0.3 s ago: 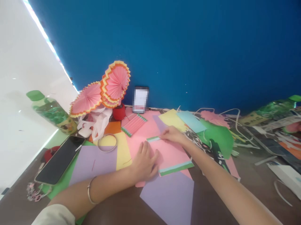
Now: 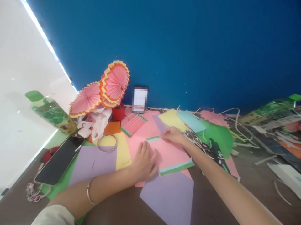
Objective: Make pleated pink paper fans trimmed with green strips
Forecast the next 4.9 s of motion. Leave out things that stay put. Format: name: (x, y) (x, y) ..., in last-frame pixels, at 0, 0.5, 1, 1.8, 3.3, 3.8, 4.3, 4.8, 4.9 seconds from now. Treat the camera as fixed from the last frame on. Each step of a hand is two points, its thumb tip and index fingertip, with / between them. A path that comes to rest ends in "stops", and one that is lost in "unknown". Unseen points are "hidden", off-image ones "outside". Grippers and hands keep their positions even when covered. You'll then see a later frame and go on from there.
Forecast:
pink paper sheet with green trim: (168, 154) (169, 154) (168, 154) (168, 154) (171, 155) (158, 140) stops
left hand: (157, 165)/(156, 150) (156, 165)/(155, 150) (157, 165)/(155, 150) (157, 164)/(154, 148) (153, 161)/(158, 157) (147, 154)/(145, 154) (145, 154)/(144, 152) (143, 150)/(139, 152) (143, 148)/(139, 151)
right hand: (160, 137)/(163, 140) (164, 136)/(164, 136) (167, 134)/(168, 135) (173, 141)/(168, 134) (187, 143)/(186, 140) (172, 156)/(169, 148) (171, 158)/(168, 159) (169, 155)/(171, 159) (169, 154)/(171, 159)

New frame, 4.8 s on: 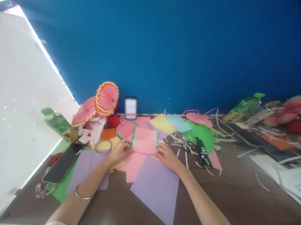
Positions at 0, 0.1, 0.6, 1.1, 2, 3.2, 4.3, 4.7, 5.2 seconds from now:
pink paper sheet with green trim: (145, 141) (145, 141) (145, 141) (145, 141) (143, 140) (144, 140) (145, 149) (145, 152) (145, 151)
left hand: (133, 150)/(130, 152) (133, 148)/(130, 151) (133, 146)/(130, 150) (132, 148)/(134, 148) (143, 161)/(144, 152) (136, 153)/(141, 151) (136, 141)/(135, 143) (132, 144)/(134, 145) (136, 143)/(136, 144)
right hand: (156, 153)/(158, 156) (156, 152)/(158, 156) (156, 152)/(159, 156) (156, 152)/(159, 155) (153, 151)/(150, 145) (160, 152)/(152, 152) unknown

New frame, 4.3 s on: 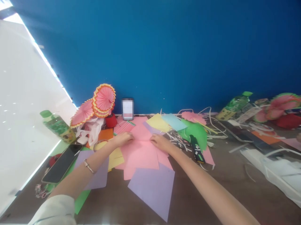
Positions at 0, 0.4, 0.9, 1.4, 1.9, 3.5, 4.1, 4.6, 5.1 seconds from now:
pink paper sheet with green trim: (142, 148) (142, 151) (142, 150) (144, 134) (143, 140) (141, 144) (141, 147) stops
left hand: (133, 140)/(133, 143) (129, 143)/(132, 144) (133, 142)/(133, 143) (134, 130)/(135, 130) (134, 148)/(135, 150) (133, 137)/(131, 140) (130, 139)/(130, 141) (137, 139)/(134, 140) (131, 140)/(132, 141)

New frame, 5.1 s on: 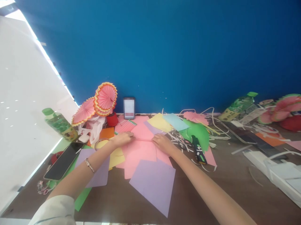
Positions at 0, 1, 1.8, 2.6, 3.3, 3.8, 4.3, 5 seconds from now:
pink paper sheet with green trim: (142, 148) (145, 139) (142, 138) (142, 137) (143, 144) (143, 145) (143, 142) (144, 139)
right hand: (154, 140)/(154, 143) (155, 134)/(154, 137) (154, 143)/(152, 145) (155, 144)/(154, 148) (153, 138)/(152, 141) (154, 143)/(155, 146) (153, 137)/(154, 140) (155, 141)/(152, 142)

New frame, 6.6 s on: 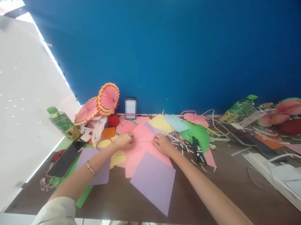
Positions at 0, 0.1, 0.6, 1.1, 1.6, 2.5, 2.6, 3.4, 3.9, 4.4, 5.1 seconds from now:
left hand: (132, 142)/(130, 145) (133, 140)/(131, 144) (134, 136)/(134, 137) (134, 137)/(134, 140) (134, 141)/(133, 143) (133, 140)/(132, 143) (134, 140)/(133, 143) (133, 142)/(131, 145) (133, 141)/(134, 143) unknown

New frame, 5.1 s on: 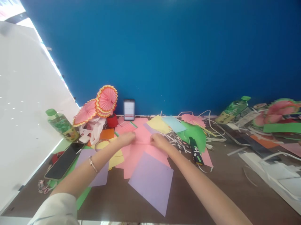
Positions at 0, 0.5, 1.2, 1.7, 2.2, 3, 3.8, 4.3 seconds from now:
pink paper sheet with green trim: (143, 142) (146, 142) (140, 138) (138, 139) (137, 142) (148, 133) (148, 137) (147, 136)
left hand: (132, 142)/(133, 143) (135, 138)/(135, 142) (143, 139)/(144, 138) (135, 132)/(137, 131) (129, 128)/(134, 129) (122, 125)/(126, 124) (128, 136)/(126, 130) (127, 135)/(129, 129)
right hand: (153, 143)/(153, 145) (156, 142)/(154, 144) (144, 144)/(143, 146) (144, 147)/(142, 149) (144, 149)/(141, 150) (155, 143)/(152, 143) (153, 144)/(153, 148) (153, 145)/(153, 149)

